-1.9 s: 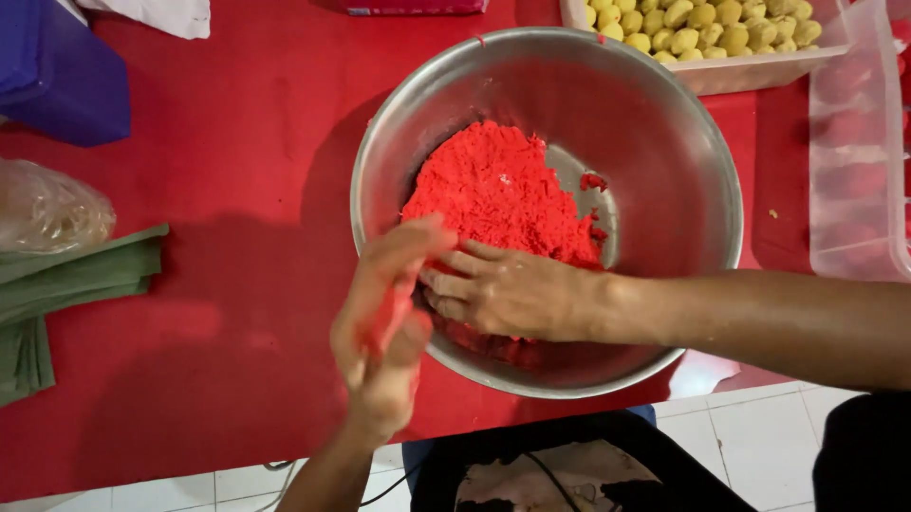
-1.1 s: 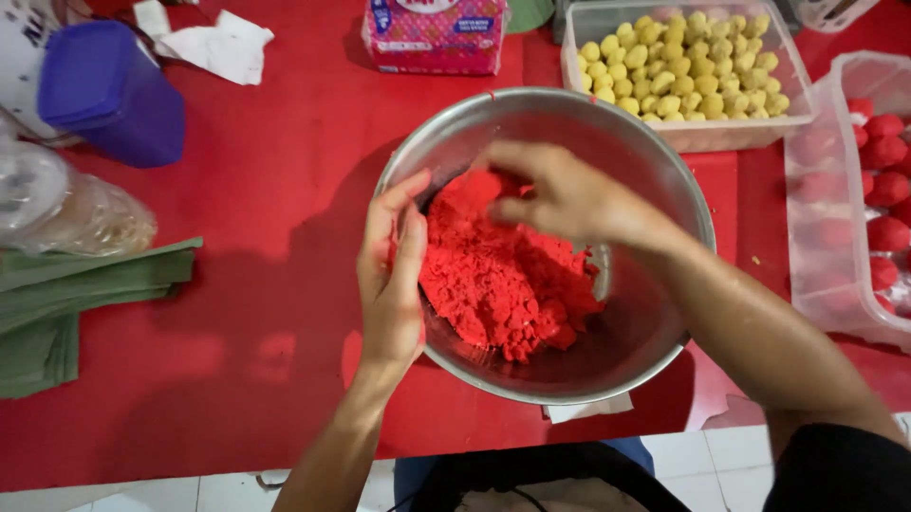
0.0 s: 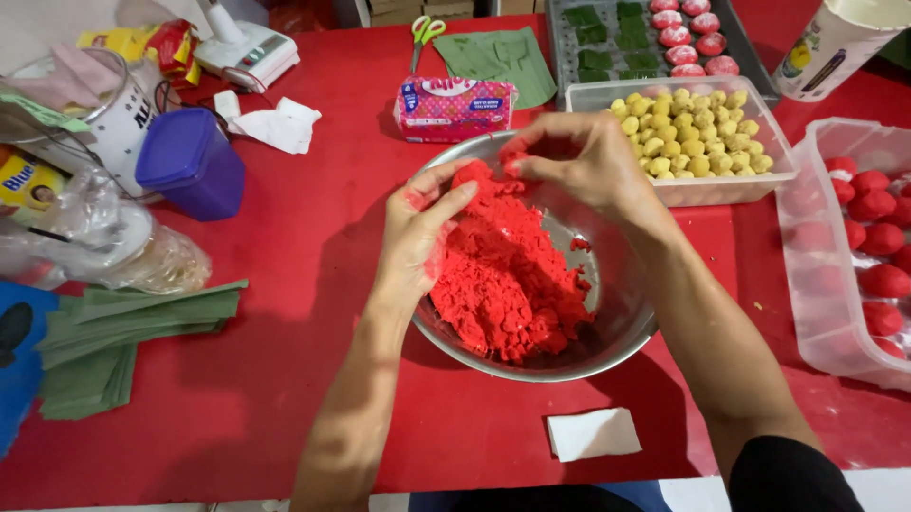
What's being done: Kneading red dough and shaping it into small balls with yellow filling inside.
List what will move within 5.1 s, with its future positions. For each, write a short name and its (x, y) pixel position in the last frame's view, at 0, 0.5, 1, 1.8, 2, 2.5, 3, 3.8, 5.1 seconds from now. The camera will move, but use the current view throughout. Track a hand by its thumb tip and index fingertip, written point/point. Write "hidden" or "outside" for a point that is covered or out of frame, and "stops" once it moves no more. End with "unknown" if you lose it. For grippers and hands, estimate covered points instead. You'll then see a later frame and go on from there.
piece of red dough: (471, 178) (485, 186) (520, 205) (491, 231) (495, 236) (498, 242) (479, 235) (474, 236) (480, 246)
left hand: (484, 186)/(475, 156) (461, 153)/(495, 141) (503, 174)/(554, 158) (480, 170)/(534, 146) (481, 176)/(519, 143) (507, 192)/(498, 155) (459, 183)/(473, 163) (451, 184)/(475, 156) (440, 177)/(479, 132)
right hand: (501, 179)/(497, 157) (525, 221)/(528, 172) (524, 207)/(517, 195) (503, 269)/(486, 218) (515, 249)/(487, 220) (516, 250)/(511, 228) (557, 225)/(562, 207) (545, 254)/(560, 239) (502, 288)/(480, 230)

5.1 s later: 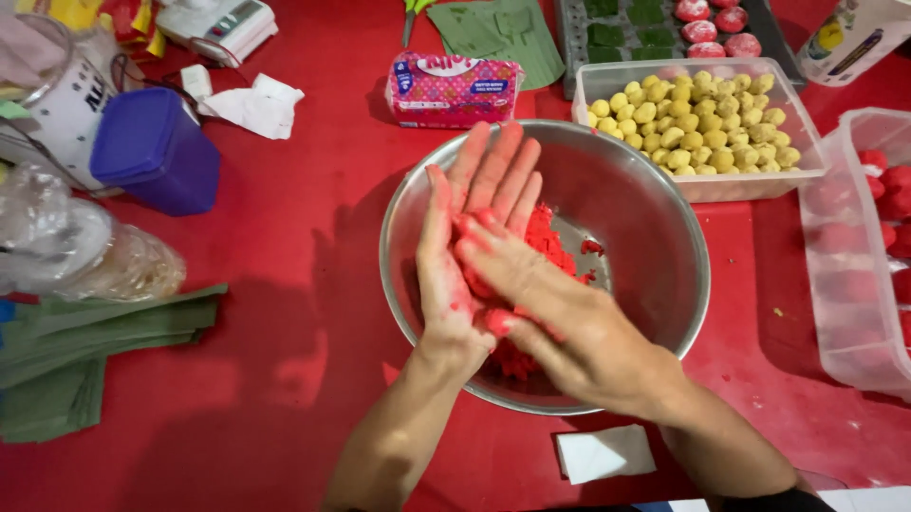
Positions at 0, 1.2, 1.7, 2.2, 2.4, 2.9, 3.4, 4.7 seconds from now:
piece of red dough: (480, 263) (522, 270) (497, 281) (494, 272) (496, 268) (529, 268) (572, 293) (522, 264)
left hand: (432, 181)/(479, 125) (455, 178)/(525, 142) (438, 182)/(527, 131) (449, 179)/(523, 144) (443, 176)/(512, 143) (581, 242)/(555, 159) (645, 313)/(590, 160) (485, 186)/(565, 157)
right hand: (507, 314)/(481, 245) (526, 279)/(497, 255) (506, 380)/(503, 279) (508, 360)/(497, 275) (518, 325)/(504, 252) (539, 307)/(528, 234) (602, 302)/(528, 250) (539, 309)/(527, 227)

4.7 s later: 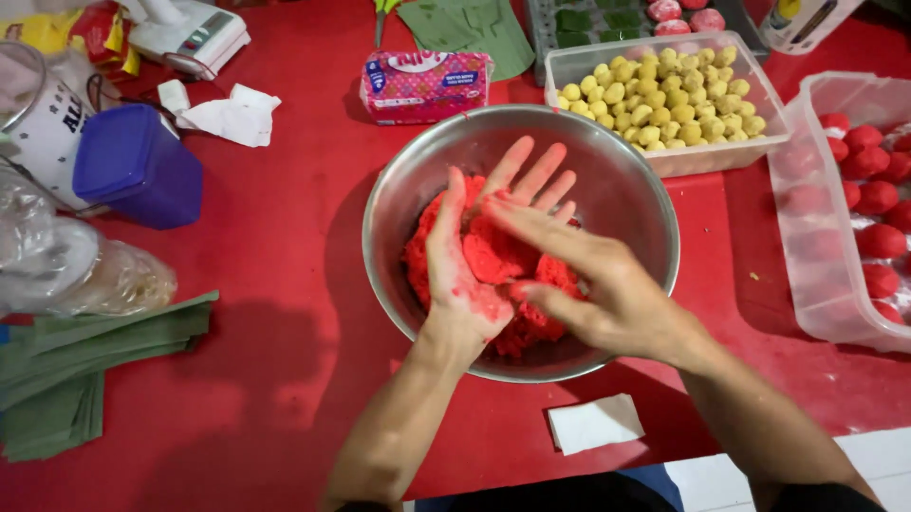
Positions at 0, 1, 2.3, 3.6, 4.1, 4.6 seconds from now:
piece of red dough: (498, 249) (494, 246) (458, 239) (479, 245) (482, 245) (474, 246)
left hand: (456, 175)/(532, 142) (488, 179)/(546, 130) (394, 169)/(449, 101) (434, 165)/(509, 113) (457, 167)/(516, 115) (419, 171)/(475, 100)
right hand: (515, 289)/(497, 211) (519, 344)/(487, 256) (558, 236)/(560, 226) (555, 271)/(501, 252) (551, 262)/(500, 246) (563, 257)/(564, 220)

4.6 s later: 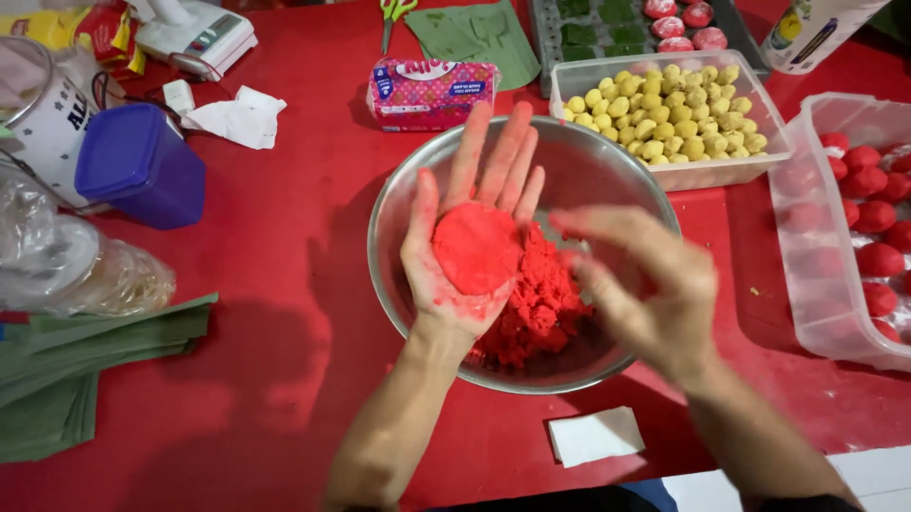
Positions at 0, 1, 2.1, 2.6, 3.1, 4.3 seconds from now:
piece of red dough: (477, 249) (444, 253) (469, 253) (498, 268) (488, 279) (493, 256)
left hand: (426, 174)/(482, 105) (353, 218)/(402, 107) (398, 192)/(460, 114) (437, 197)/(511, 123) (449, 169)/(528, 134) (427, 169)/(494, 120)
right hand: (566, 262)/(567, 226) (547, 234)/(544, 234) (525, 301)/(511, 274) (506, 289)/(498, 226) (496, 292)/(480, 273) (495, 272)/(481, 238)

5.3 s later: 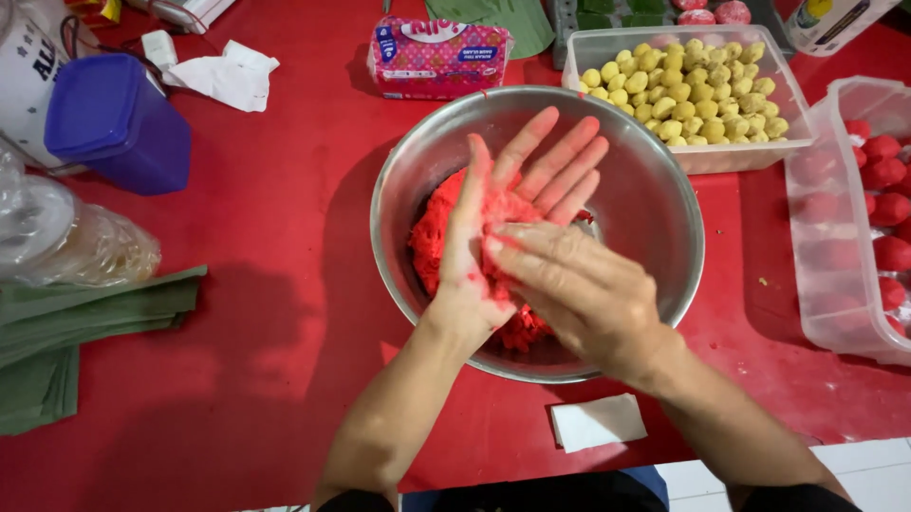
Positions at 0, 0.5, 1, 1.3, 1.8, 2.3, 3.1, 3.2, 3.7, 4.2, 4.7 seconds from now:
piece of red dough: (503, 263) (512, 252) (513, 247) (497, 246) (503, 242) (499, 230) (525, 241) (525, 234) (511, 246) (504, 249) (497, 248)
left hand: (477, 141)/(558, 113) (464, 143)/(546, 110) (470, 137)/(555, 111) (462, 136)/(542, 102) (461, 137)/(558, 106) (456, 145)/(544, 106) (496, 154)/(569, 105) (488, 152)/(566, 100) (471, 153)/(554, 99) (464, 152)/(542, 97) (450, 149)/(538, 93)
right hand: (515, 285)/(500, 247) (510, 277)/(510, 214) (517, 275)/(510, 215) (518, 274)/(496, 215) (520, 274)/(487, 244) (528, 280)/(514, 197) (518, 379)/(523, 265) (526, 361)/(534, 253) (514, 375)/(504, 265) (515, 348)/(536, 267) (513, 352)/(509, 236)

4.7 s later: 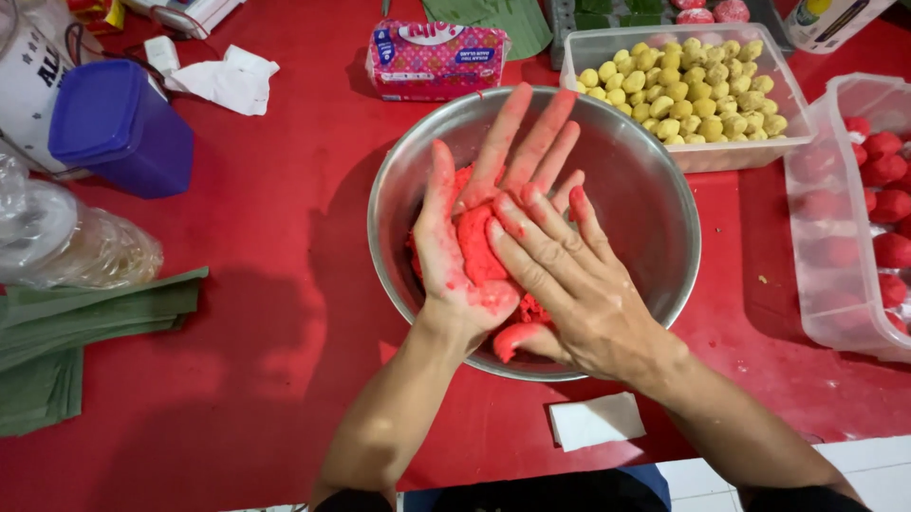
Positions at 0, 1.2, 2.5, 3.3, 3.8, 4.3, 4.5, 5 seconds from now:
piece of red dough: (487, 245) (499, 243) (499, 240) (490, 222) (516, 192) (507, 185) (511, 186) (502, 194)
yellow filling ball: hidden hidden hidden hidden (646, 43) (626, 51) (626, 51) (611, 54)
left hand: (438, 147)/(527, 90) (444, 140)/(543, 90) (441, 134)/(547, 92) (445, 127)/(517, 84) (476, 98)/(530, 69) (463, 100)/(525, 72) (467, 97)/(527, 73) (463, 100)/(520, 73)
right hand: (503, 348)/(499, 232) (574, 296)/(498, 195) (545, 295)/(493, 203) (613, 189)/(586, 122) (658, 75)/(622, 58) (639, 77)/(629, 71) (636, 75)/(631, 59) (615, 72)/(619, 43)

